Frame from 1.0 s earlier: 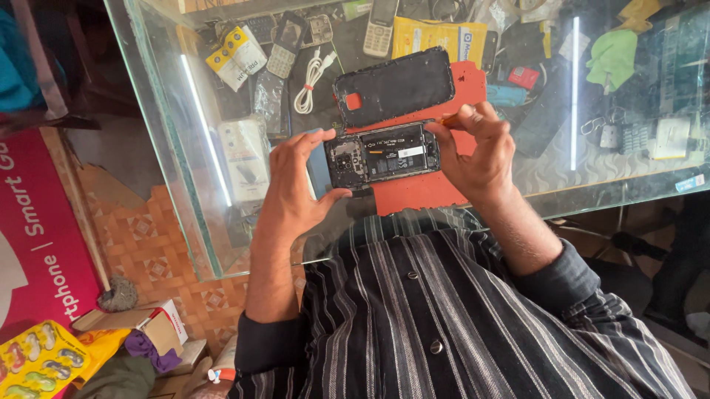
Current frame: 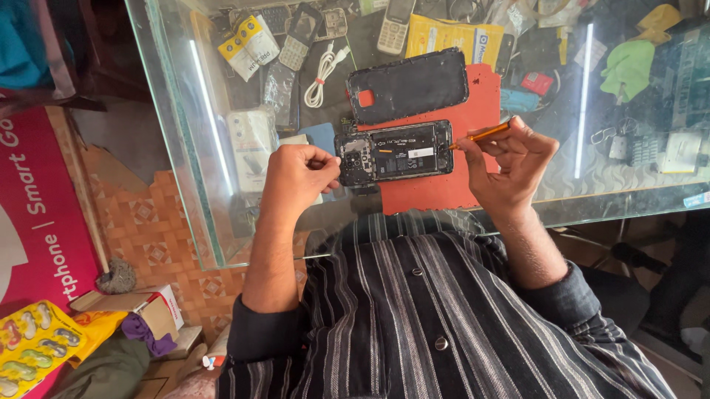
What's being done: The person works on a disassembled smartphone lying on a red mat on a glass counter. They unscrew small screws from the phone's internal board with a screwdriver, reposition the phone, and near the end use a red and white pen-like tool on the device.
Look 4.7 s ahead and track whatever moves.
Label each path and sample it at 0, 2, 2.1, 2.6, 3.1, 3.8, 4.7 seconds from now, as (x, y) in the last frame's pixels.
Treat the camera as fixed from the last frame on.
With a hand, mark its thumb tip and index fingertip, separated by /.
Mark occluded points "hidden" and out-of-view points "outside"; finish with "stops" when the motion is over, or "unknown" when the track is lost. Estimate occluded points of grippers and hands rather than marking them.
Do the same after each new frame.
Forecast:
opened black smartphone: (394, 153) (426, 151) (426, 151) (431, 146) (431, 146) (384, 143) (402, 147)
left hand: (338, 162)/(334, 168) (375, 159)/(363, 163) (376, 158)/(364, 163) (376, 159)/(370, 162) (340, 148)/(343, 143) (344, 177)/(324, 150) (365, 182)/(344, 150)

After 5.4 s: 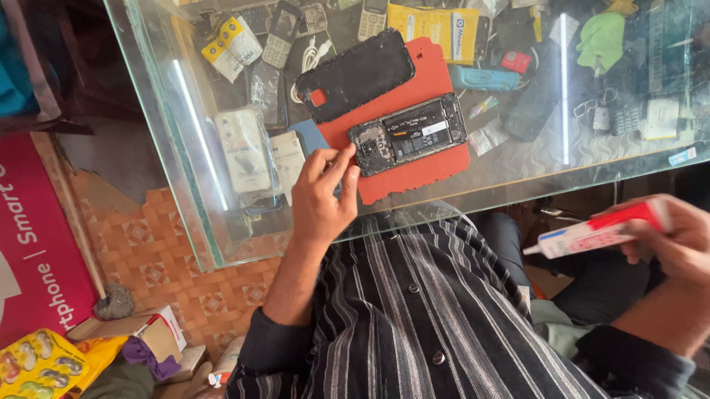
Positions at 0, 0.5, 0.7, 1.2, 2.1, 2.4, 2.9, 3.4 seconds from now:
red and white glue tube: (601, 229) (444, 203) (441, 200) (426, 192) (410, 157) (408, 158) (415, 172) (422, 189)
small white glue cap: (531, 250) (375, 211) (369, 206) (355, 190) (315, 162) stops
left hand: (362, 169)/(356, 146) (378, 214)/(372, 192) (373, 219)/(368, 202) (343, 188)/(344, 194) (300, 151)/(313, 176) (303, 151)/(317, 171) stops
right hand: (619, 220)/(613, 210) (481, 202)/(467, 186) (464, 206)/(457, 186) (444, 208)/(430, 175) (425, 175)/(418, 144) (426, 175)/(416, 145) (428, 186)/(420, 160) (438, 204)/(426, 175)

